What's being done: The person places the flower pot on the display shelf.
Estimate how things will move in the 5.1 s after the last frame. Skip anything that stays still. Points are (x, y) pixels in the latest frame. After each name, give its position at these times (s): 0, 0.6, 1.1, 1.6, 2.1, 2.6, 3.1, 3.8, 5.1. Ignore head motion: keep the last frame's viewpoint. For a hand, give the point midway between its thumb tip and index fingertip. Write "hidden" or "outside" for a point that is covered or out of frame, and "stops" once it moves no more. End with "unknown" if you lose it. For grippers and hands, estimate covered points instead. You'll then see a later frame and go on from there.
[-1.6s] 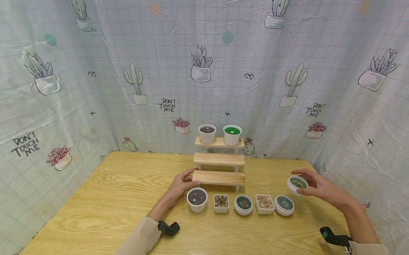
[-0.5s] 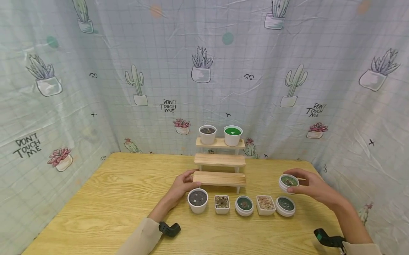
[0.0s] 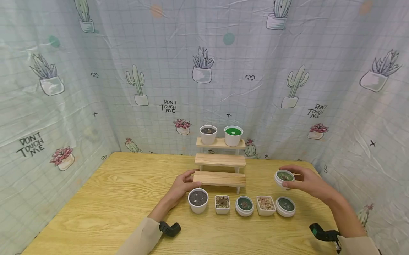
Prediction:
round white pot with green and yellow filling: (284, 178) (275, 172) (265, 167) (256, 162) (247, 159) (239, 159) (231, 157) (222, 155) (208, 153)
right hand: (281, 176) (270, 170) (260, 167) (251, 163) (242, 159) (234, 159) (227, 156) (218, 155) (206, 153)

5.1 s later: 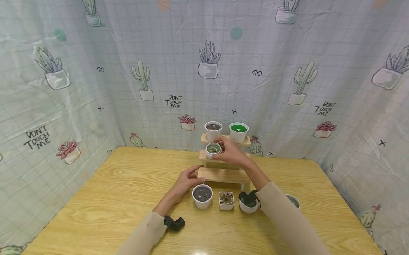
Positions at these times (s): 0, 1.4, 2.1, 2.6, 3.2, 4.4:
right hand: (211, 150) (210, 150) (211, 150) (211, 150) (213, 150) (269, 162)

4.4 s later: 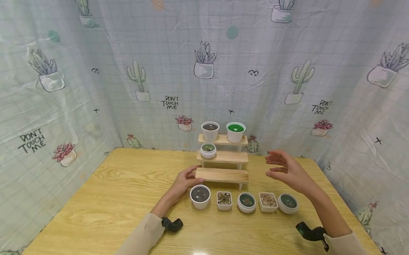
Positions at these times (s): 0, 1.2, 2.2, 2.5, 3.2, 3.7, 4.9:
right hand: (266, 162) (282, 188) (284, 196) (283, 198) (285, 203) (284, 203) (287, 199)

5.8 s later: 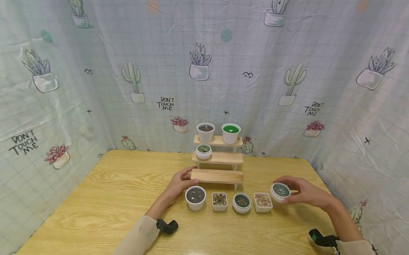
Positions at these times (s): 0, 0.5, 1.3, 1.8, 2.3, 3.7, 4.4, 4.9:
round white pot with teal filling: (281, 192) (276, 187) (266, 174) (260, 167) (254, 160) (235, 152) (229, 152) (226, 151)
right hand: (279, 191) (273, 186) (263, 174) (257, 166) (250, 160) (234, 152) (227, 151) (224, 151)

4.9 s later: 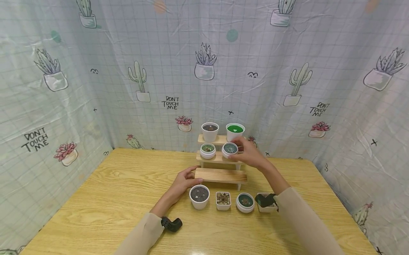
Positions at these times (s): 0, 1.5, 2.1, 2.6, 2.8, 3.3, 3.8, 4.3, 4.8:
right hand: (228, 150) (224, 152) (224, 152) (224, 151) (223, 151) (224, 152) (228, 152) (242, 156) (258, 167)

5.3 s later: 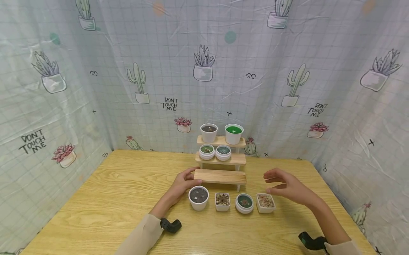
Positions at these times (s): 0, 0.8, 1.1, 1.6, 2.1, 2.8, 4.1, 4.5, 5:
right hand: (264, 183) (267, 194) (267, 197) (266, 200) (265, 203) (262, 205) (261, 204) stops

